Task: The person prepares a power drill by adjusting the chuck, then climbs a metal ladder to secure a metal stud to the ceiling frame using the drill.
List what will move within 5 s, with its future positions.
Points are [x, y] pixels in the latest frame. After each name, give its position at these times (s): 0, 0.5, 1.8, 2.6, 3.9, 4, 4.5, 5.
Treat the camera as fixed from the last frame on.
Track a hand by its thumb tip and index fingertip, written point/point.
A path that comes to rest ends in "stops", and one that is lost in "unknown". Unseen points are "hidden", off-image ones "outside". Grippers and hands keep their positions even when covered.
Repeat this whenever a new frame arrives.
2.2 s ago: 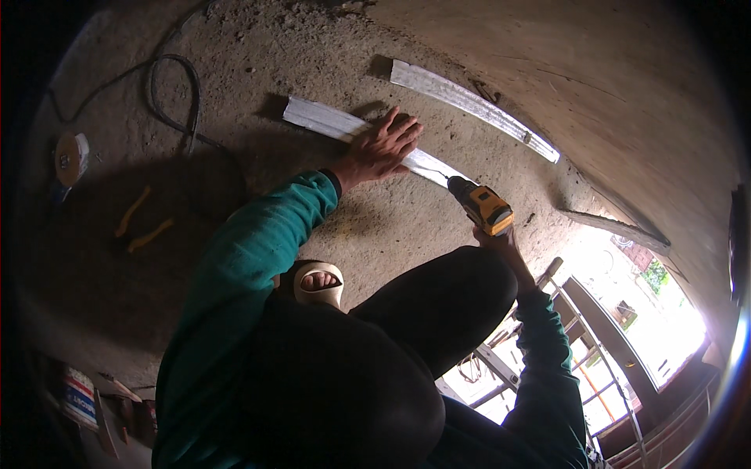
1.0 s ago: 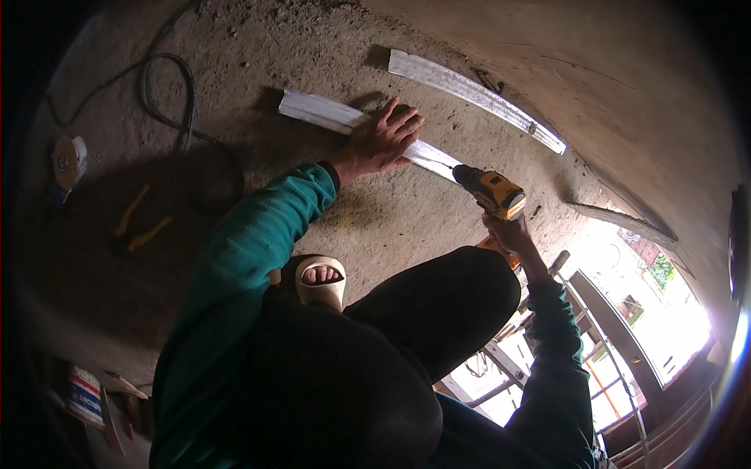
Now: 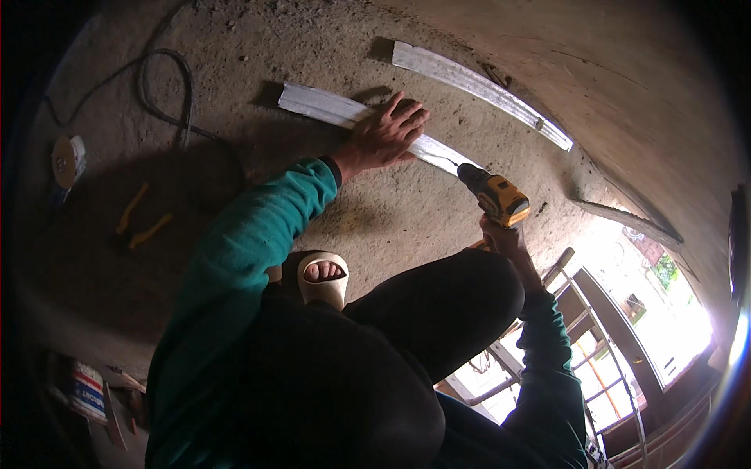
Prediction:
yellow and black cordless drill: [499, 202] [476, 220] [405, 280] [410, 305] [418, 309] stops
left hand: [415, 157]/[420, 122] [412, 162]/[414, 122] [445, 259]/[433, 251] [435, 281]/[428, 273] [449, 286]/[432, 271] [449, 285]/[434, 270] [446, 287]/[430, 274] [453, 284]/[434, 274]
right hand: [479, 220]/[482, 208] [462, 232]/[472, 214] [379, 302]/[397, 253] [454, 276]/[435, 253] [436, 306]/[421, 277] [441, 303]/[425, 277] [440, 294]/[425, 278] [447, 295]/[425, 277]

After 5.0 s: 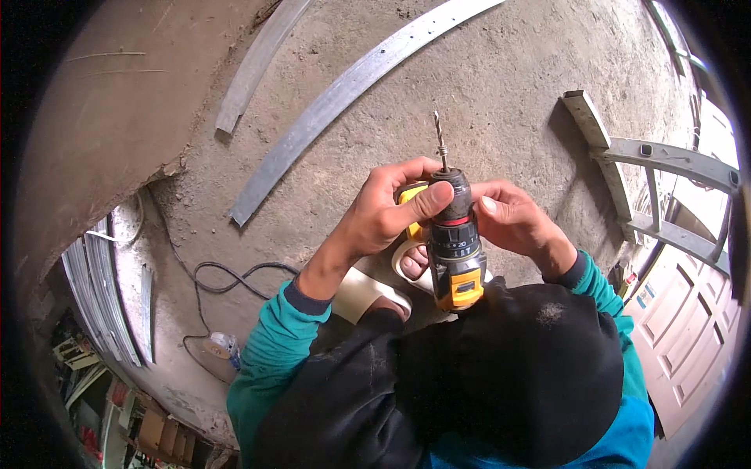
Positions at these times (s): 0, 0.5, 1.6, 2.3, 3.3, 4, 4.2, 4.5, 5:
yellow and black cordless drill: [454, 251] [456, 250] [420, 259] [354, 265] [331, 272] [334, 276] [339, 276] [340, 278] [347, 279]
left hand: [450, 187]/[457, 184] [454, 185]/[472, 183] [379, 205]/[420, 175] [305, 258]/[308, 217] [252, 277]/[264, 239] [262, 277]/[273, 225] [268, 279]/[277, 225] [273, 274]/[275, 220] [285, 286]/[285, 226]
right hand: [485, 196]/[439, 203] [477, 206]/[446, 211] [438, 306]/[409, 237] [383, 286]/[350, 246] [349, 274]/[325, 251] [361, 277]/[330, 253] [366, 277]/[336, 254] [368, 278]/[338, 256] [378, 285]/[344, 258]

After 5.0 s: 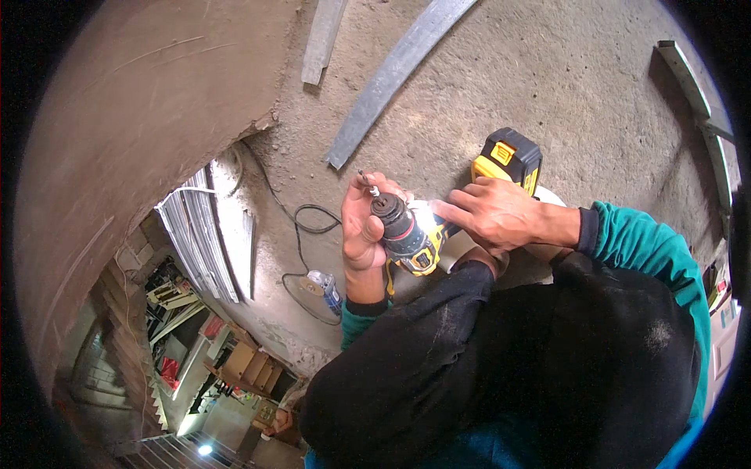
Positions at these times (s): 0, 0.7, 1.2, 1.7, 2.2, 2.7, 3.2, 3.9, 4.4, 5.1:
yellow and black cordless drill: [437, 223] [445, 225] [462, 209] [530, 200] [545, 196] [548, 189] [548, 192] [547, 192] [546, 193] [542, 212]
left hand: [367, 224]/[372, 167] [395, 201]/[387, 156] [409, 132]/[440, 106] [506, 115]/[522, 100] [521, 104]/[556, 109] [529, 97]/[558, 109] [542, 103]/[563, 111] [485, 82]/[544, 101] [504, 111]/[532, 112] [428, 217]/[452, 235]
right hand: [472, 233]/[438, 201] [489, 230]/[448, 194] [481, 168]/[465, 172] [521, 136]/[503, 149] [543, 129]/[504, 116] [534, 128]/[533, 135] [559, 121]/[531, 130] [544, 139]/[525, 129] [545, 147]/[528, 137] [551, 236]/[539, 197]

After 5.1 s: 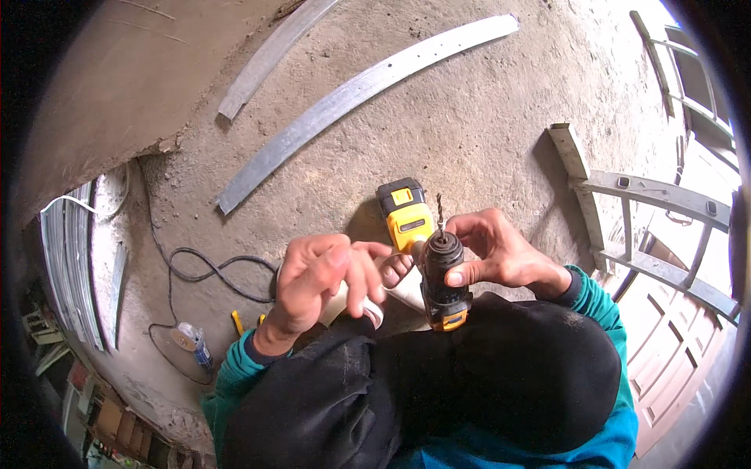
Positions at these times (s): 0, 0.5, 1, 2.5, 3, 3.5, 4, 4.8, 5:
yellow and black cordless drill: [437, 264] [437, 267] [438, 272] [443, 274] stops
left hand: [351, 266]/[363, 284] [400, 266]/[399, 256] [422, 279]/[426, 236] [456, 298]/[468, 264] [443, 307]/[459, 258] [446, 307]/[461, 263] [448, 312]/[461, 263] stops
right hand: [447, 282]/[431, 251] [449, 290]/[433, 258] [452, 298]/[437, 263] [454, 308]/[433, 266] [453, 311]/[429, 267] [454, 310]/[435, 272] stops

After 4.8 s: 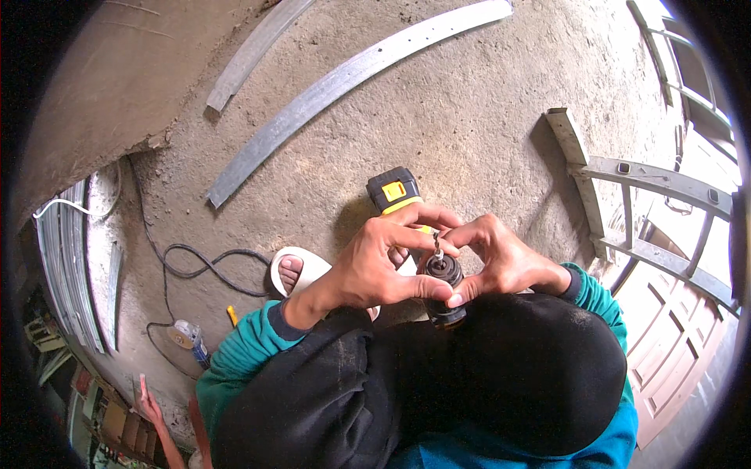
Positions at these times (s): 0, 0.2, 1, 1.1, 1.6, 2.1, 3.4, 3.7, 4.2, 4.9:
yellow and black cordless drill: [438, 267] [438, 268] [441, 268] [441, 266] [452, 226] [439, 180] hidden hidden [642, 456] hidden
left hand: [446, 300]/[455, 255] [449, 298]/[455, 254] [451, 297]/[458, 254] [450, 294]/[455, 252] [439, 172]/[437, 170] [316, 168]/[341, 154] unknown
right hand: [449, 304]/[431, 265] [450, 305]/[430, 264] [452, 305]/[433, 261] [453, 302]/[432, 261] [456, 252]/[443, 228] [421, 198]/[414, 177] unknown

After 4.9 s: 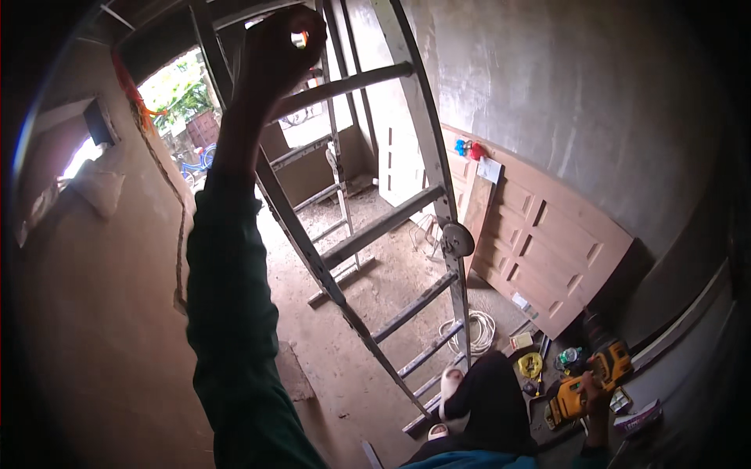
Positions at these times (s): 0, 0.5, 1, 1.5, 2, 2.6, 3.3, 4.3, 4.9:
yellow and black cordless drill: [596, 373] [612, 312] [612, 166] [584, 127] [546, 94] outside outside hidden hidden
left hand: [329, 26]/[318, 18] [329, 76]/[301, 101] [344, 134]/[309, 136] [350, 146]/[309, 153] [339, 160]/[303, 168] [344, 195]/[327, 199] outside outside outside
right hand: [582, 378]/[587, 367] [600, 303]/[604, 288] [599, 169]/[593, 166] [574, 132]/[572, 126] [531, 101]/[534, 97] outside [382, 4]/outside unknown

